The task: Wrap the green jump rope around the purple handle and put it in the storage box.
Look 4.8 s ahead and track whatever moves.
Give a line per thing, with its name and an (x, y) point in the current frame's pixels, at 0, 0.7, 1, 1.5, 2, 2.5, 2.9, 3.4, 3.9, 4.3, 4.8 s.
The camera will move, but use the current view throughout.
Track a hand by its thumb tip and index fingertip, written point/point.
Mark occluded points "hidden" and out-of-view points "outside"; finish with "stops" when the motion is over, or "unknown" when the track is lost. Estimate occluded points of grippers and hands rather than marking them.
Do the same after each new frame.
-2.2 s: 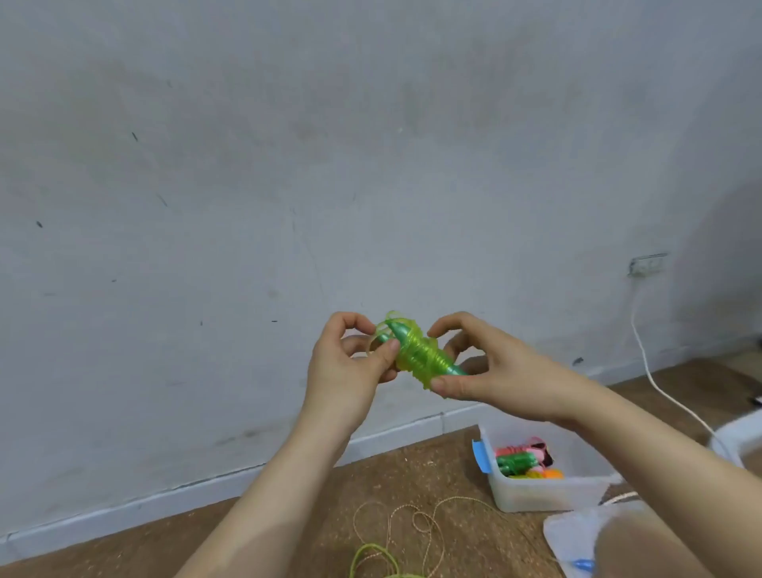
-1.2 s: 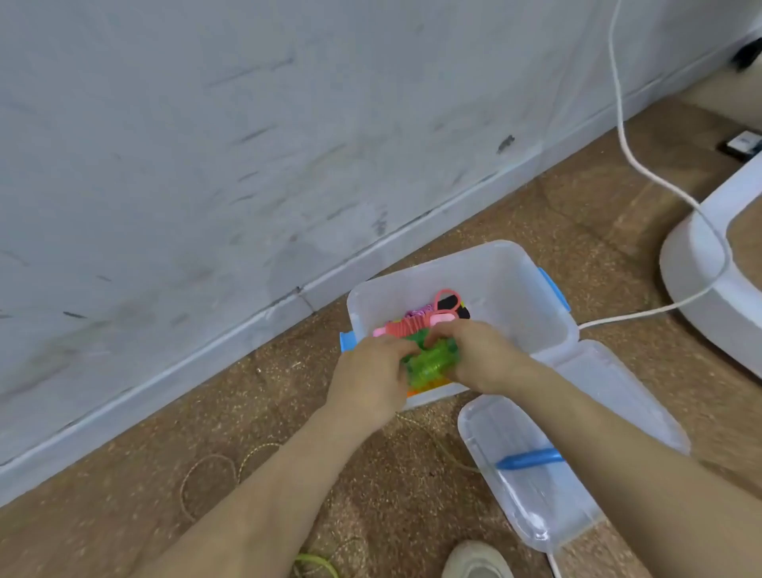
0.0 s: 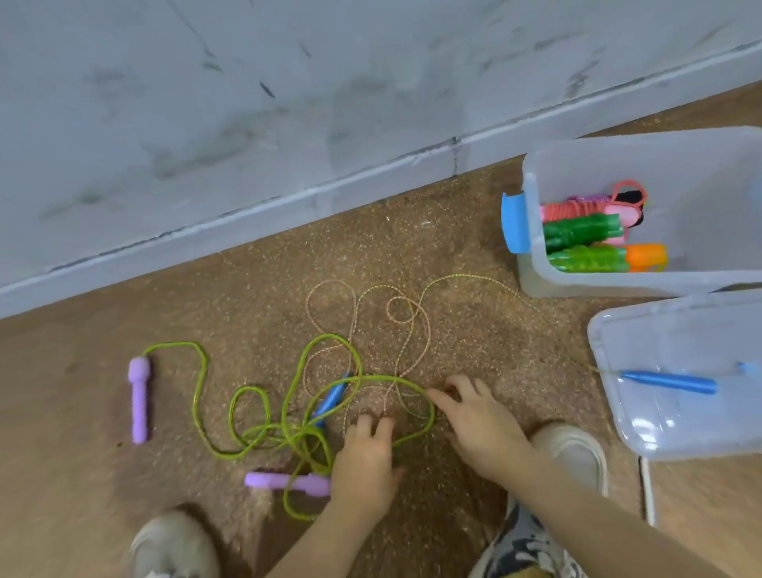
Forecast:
green jump rope with purple handles: (286, 429) outside hidden outside hidden outside outside outside outside hidden hidden
right hand: (451, 423)/(428, 385) outside unknown

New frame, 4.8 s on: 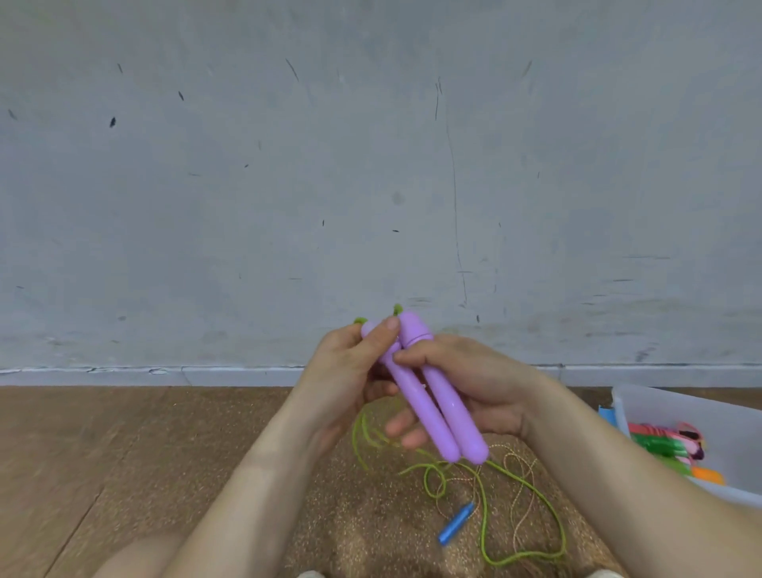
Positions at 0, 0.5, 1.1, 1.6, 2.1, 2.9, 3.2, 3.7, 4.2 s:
green jump rope with purple handles: (429, 391) (388, 377) (385, 364) (403, 331) (418, 352) (400, 445) (389, 363) (400, 334) (425, 313)
left hand: (401, 321)/(415, 342) (361, 309)/(364, 331) (313, 277)/(361, 302) (371, 345)/(377, 351) (383, 376)/(397, 354) (397, 398)/(404, 408) (389, 383)/(408, 368) (399, 351)/(399, 354) (395, 355)/(390, 350)
right hand: (386, 364)/(369, 370) (376, 370)/(360, 391) (396, 367)/(367, 401) (390, 356)/(398, 361) (424, 375)/(432, 366) (426, 490)/(417, 492) (395, 360)/(389, 404) (399, 336)/(395, 374) (415, 307)/(427, 349)

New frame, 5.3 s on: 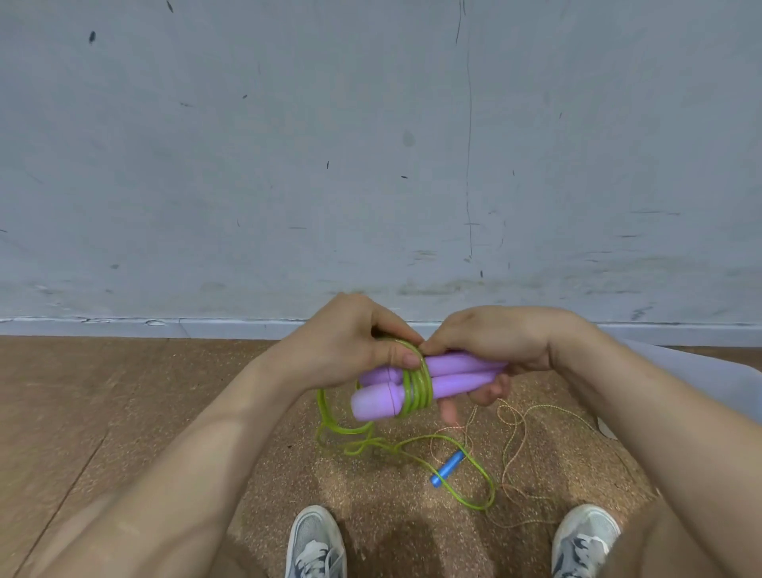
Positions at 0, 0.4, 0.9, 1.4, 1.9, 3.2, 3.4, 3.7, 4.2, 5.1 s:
green jump rope with purple handles: (419, 384) (410, 373) (419, 315) (442, 197) (424, 228) (447, 294) (426, 283) (419, 244) (417, 258) (424, 270)
left hand: (417, 358)/(427, 344) (403, 344)/(400, 335) (422, 312)/(453, 307) (427, 241)/(427, 220) (442, 264)/(448, 283) (394, 277)/(417, 321) (410, 279)/(423, 278) (429, 272)/(440, 274) (423, 288)/(432, 317) (410, 334)/(427, 302)
right hand: (410, 350)/(426, 386) (403, 303)/(436, 352) (433, 243)/(437, 298) (487, 176)/(451, 204) (454, 198)/(456, 220) (456, 252)/(464, 263) (423, 235)/(453, 247) (443, 202)/(471, 233) (424, 222)/(437, 231) (440, 229)/(459, 247)

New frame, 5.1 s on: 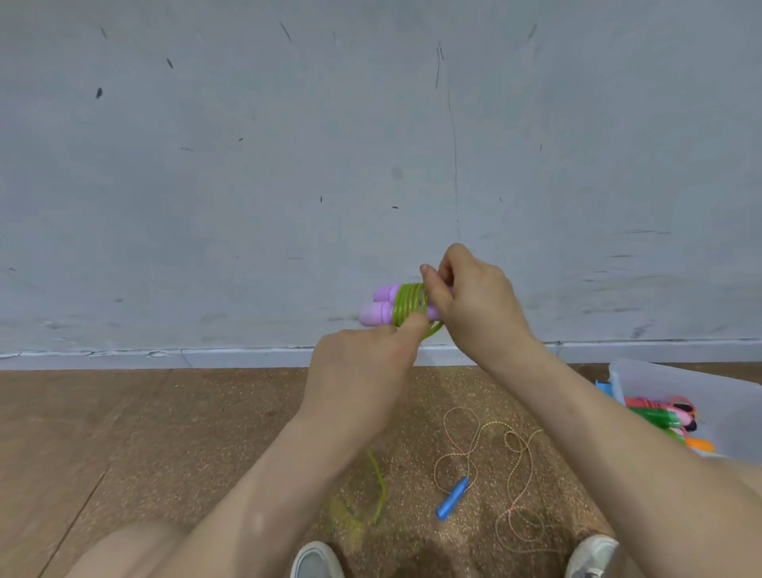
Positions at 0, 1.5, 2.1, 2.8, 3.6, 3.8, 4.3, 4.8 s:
green jump rope with purple handles: (410, 304) (392, 300) (394, 295) (397, 357) (395, 348) (386, 305) (400, 315) (391, 378)
left hand: (398, 367)/(412, 336) (392, 307)/(396, 295) (436, 338)/(434, 323) (409, 316)/(407, 327) (397, 296)/(413, 307) (409, 313)/(413, 316) (405, 380)/(417, 354) (408, 330)/(397, 328)
right hand: (424, 263)/(443, 280) (420, 278)/(408, 278) (420, 272)/(436, 274) (407, 302)/(394, 307) (410, 292)/(402, 290) (427, 266)/(422, 263) (420, 292)/(432, 287) (397, 311)/(387, 315)

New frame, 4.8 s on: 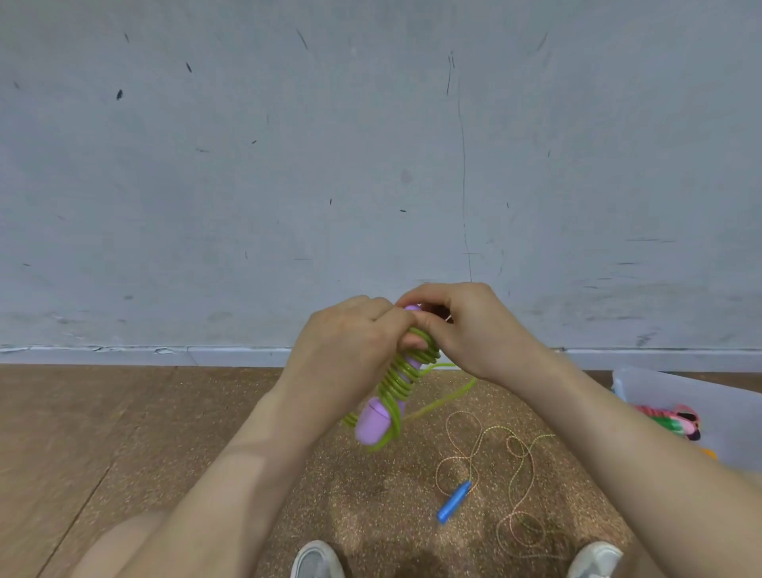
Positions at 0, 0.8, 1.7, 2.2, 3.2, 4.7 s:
green jump rope with purple handles: (400, 375) (412, 388) (407, 311) (410, 324) (424, 358) (413, 327)
left hand: (418, 329)/(407, 327) (413, 322)/(402, 325) (448, 350)/(432, 349) (429, 336)/(386, 332) (415, 319)/(425, 344) (414, 309)/(402, 295)
right hand: (406, 311)/(397, 314) (414, 316)/(401, 317) (451, 268)/(442, 265) (420, 278)/(409, 278) (426, 278)/(415, 282) (425, 278)/(396, 289)

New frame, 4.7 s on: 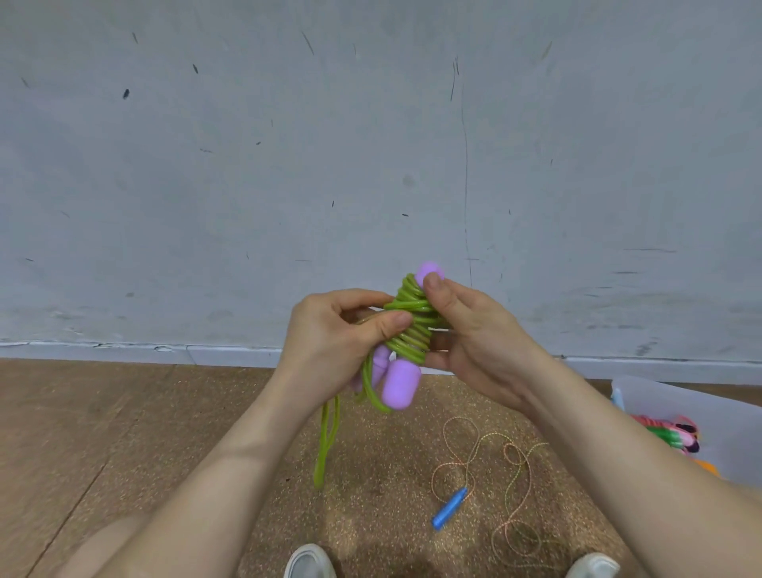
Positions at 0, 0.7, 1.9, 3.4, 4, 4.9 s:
green jump rope with purple handles: (411, 331) (444, 360) (397, 410) (430, 337) (425, 323) (409, 320)
left hand: (412, 314)/(400, 300) (427, 362)/(433, 343) (393, 409)/(404, 401) (415, 327)/(428, 308) (410, 318)/(412, 312) (401, 295)/(381, 285)
right hand: (424, 283)/(395, 293) (419, 296)/(421, 304) (380, 446)/(401, 381) (414, 289)/(386, 307) (419, 306)/(424, 267) (411, 318)/(384, 290)

